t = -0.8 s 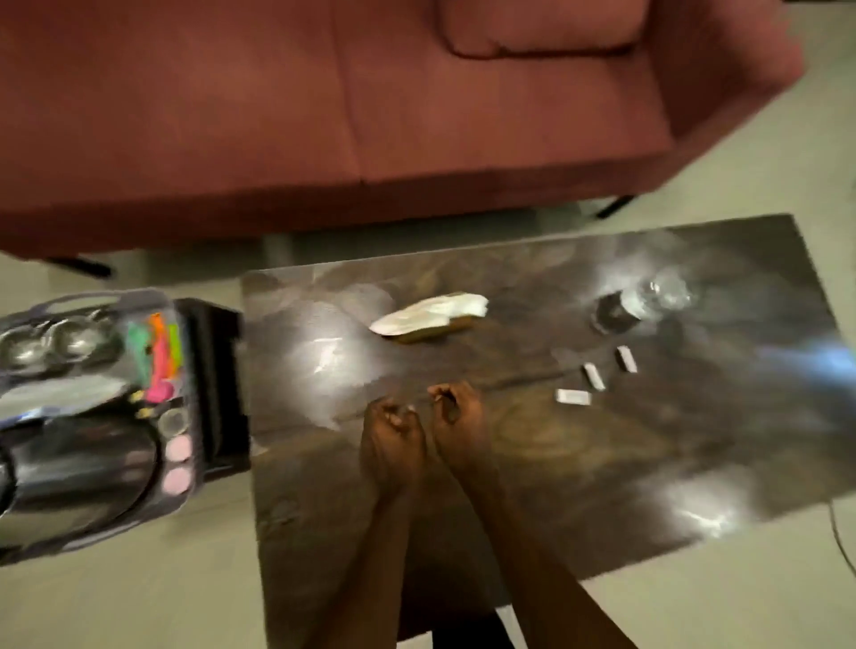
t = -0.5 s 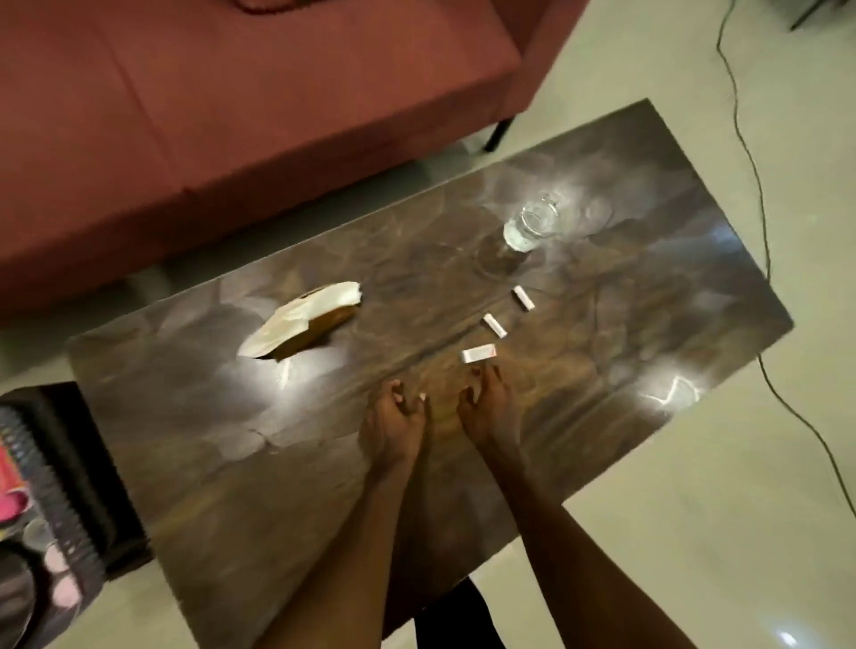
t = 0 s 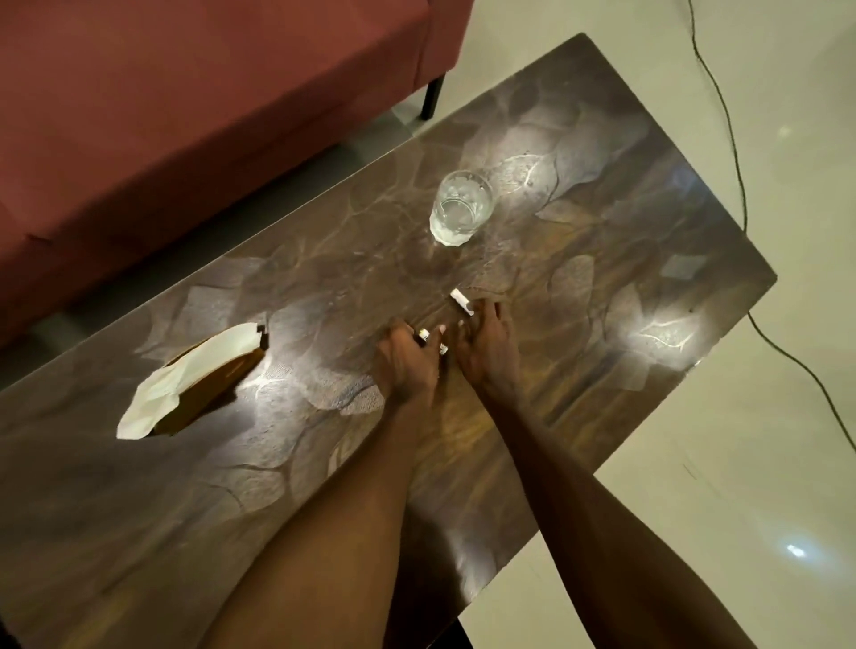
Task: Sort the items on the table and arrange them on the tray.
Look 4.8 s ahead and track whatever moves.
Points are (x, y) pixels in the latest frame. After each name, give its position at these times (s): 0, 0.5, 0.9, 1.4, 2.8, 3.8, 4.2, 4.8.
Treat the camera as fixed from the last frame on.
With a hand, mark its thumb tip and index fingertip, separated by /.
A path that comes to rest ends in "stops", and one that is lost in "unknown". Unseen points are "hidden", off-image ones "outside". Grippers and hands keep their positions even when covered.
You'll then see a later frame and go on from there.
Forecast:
small white bottle with gold cap: (423, 336) (401, 337) (179, 400) outside hidden hidden outside outside
small white bottle with gold cap: (461, 301) (449, 308) (249, 344) outside hidden outside stops
left hand: (443, 323)/(418, 334) (411, 336)/(409, 332) (184, 393)/(179, 386) outside outside outside outside outside
right hand: (463, 325)/(474, 309) (441, 308)/(445, 294) (231, 352)/(235, 334) outside outside outside outside outside

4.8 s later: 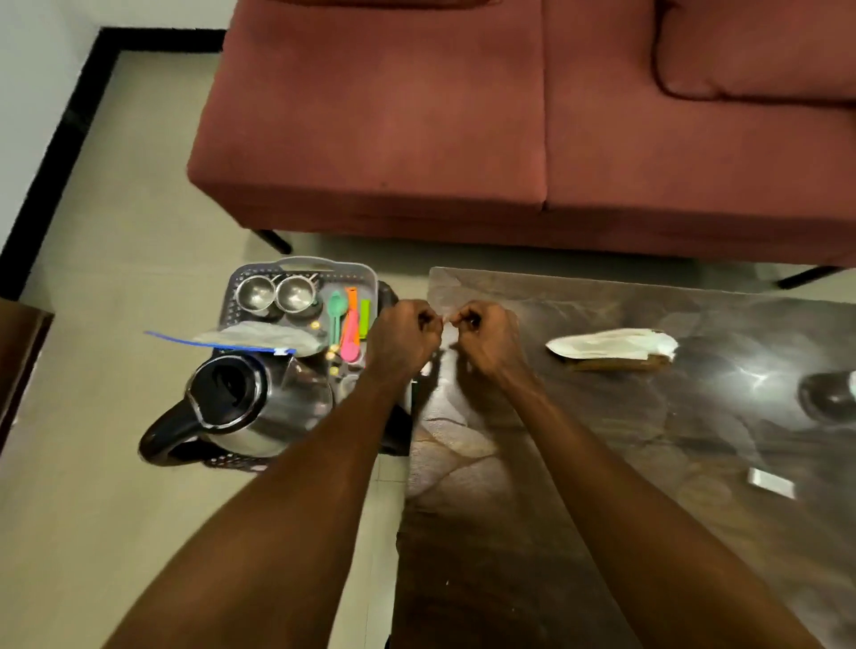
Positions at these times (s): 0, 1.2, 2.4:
small white box: (772, 483) (743, 472) (336, 430)
left hand: (439, 321)/(436, 325) (734, 484)/(727, 456) (322, 452)/(318, 453)
right hand: (466, 327)/(451, 324) (771, 492)/(776, 466) (333, 418)/(319, 405)

